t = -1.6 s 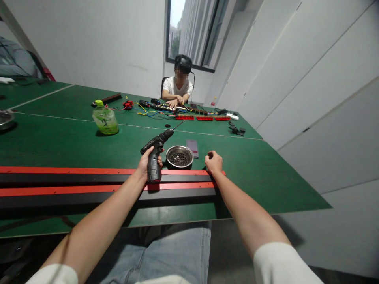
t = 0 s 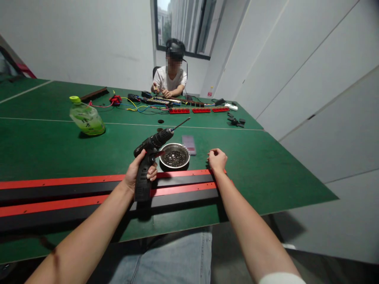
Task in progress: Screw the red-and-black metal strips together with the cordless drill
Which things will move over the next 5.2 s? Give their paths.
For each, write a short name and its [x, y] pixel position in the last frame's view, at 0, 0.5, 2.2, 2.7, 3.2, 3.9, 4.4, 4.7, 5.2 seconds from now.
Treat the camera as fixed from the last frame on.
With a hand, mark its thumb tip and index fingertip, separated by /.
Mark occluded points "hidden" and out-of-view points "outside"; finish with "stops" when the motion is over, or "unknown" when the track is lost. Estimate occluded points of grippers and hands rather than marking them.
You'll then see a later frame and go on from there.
black cordless drill: [149, 151] [150, 155] [173, 149] [173, 147] [175, 147] [178, 147] [188, 149] [198, 141] [203, 139]
left hand: [146, 149]/[161, 155] [154, 155]/[154, 163] [182, 163]/[165, 160] [182, 162]/[165, 161] unknown
right hand: [212, 151]/[209, 151] [226, 145]/[224, 147] [200, 171]/[195, 168] stops

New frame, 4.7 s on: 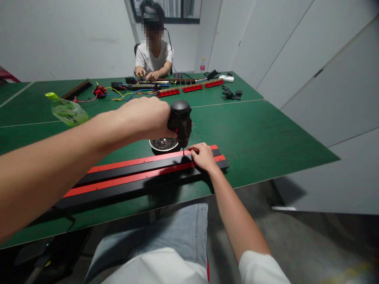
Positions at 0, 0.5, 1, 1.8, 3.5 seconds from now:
black cordless drill: [178, 119] [182, 116] [178, 115] [177, 116] [165, 120]
left hand: [179, 136]/[161, 127] [175, 124]/[167, 112] [175, 127]/[164, 114] [168, 125]/[170, 116] [166, 136]/[160, 121]
right hand: [193, 151]/[187, 151] [192, 152]/[187, 151] [192, 153]/[187, 151] [192, 153]/[188, 150] [184, 155]/[183, 155]

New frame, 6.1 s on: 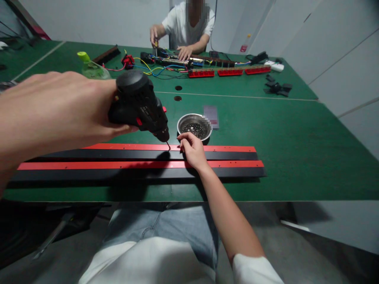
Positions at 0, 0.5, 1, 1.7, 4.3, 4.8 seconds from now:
black cordless drill: hidden [137, 104] [146, 102] [159, 99] hidden hidden
right hand: [183, 141]/[178, 140] [183, 141]/[178, 140] [183, 141]/[177, 140] [185, 138]/[181, 136] [178, 135]/[188, 149] [178, 135]/[187, 149]

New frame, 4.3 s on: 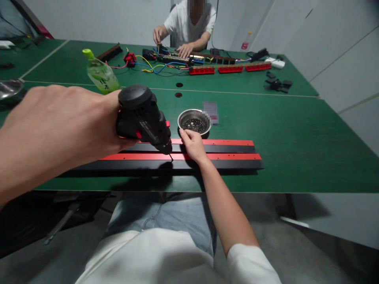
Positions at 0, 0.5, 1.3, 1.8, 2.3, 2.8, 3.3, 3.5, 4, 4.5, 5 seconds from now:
black cordless drill: hidden hidden [156, 116] [157, 120] [142, 89] [190, 120] [208, 122] [210, 121] [211, 121] [236, 124] [233, 119]
right hand: [179, 128]/[188, 142] [179, 128]/[188, 142] [180, 130]/[188, 145] [183, 136]/[181, 147] [190, 134]/[191, 149] [240, 134]/[247, 137] [250, 132]/[246, 149] [255, 132]/[245, 151] [240, 132]/[238, 151] [236, 133]/[236, 149] [235, 136]/[232, 148]

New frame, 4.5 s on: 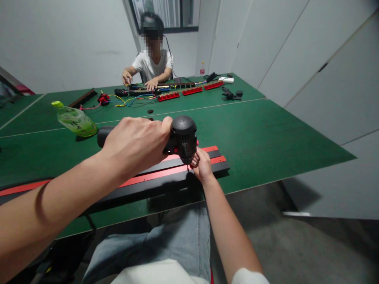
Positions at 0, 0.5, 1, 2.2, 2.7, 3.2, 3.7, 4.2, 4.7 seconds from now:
black cordless drill: [180, 137] [178, 134] [171, 135] [181, 119] [190, 116] [195, 121] [195, 120] [204, 116] [224, 110]
left hand: [172, 142]/[163, 132] [168, 144]/[163, 130] [169, 144]/[155, 129] [188, 133]/[172, 117] [195, 131]/[181, 112] [200, 132]/[186, 115] [201, 133]/[187, 114] [205, 128]/[191, 113] [210, 113]/[210, 105]

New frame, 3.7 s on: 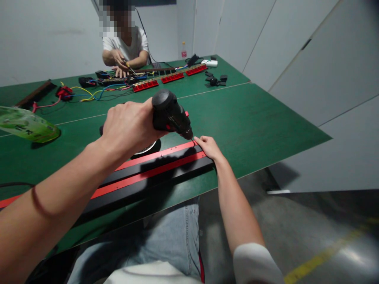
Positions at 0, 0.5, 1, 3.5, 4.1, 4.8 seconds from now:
black cordless drill: [168, 114] [177, 108] [200, 99] [19, 170] [33, 185] [29, 188]
left hand: [176, 129]/[159, 106] [180, 123]/[162, 105] [183, 103]/[184, 93] [53, 167]/[31, 168] [61, 178]/[35, 176] [59, 180]/[33, 176]
right hand: [193, 137]/[203, 146] [193, 136]/[202, 146] [196, 135]/[203, 145] [106, 139]/[117, 147] [110, 133]/[127, 147] [110, 134]/[127, 148]

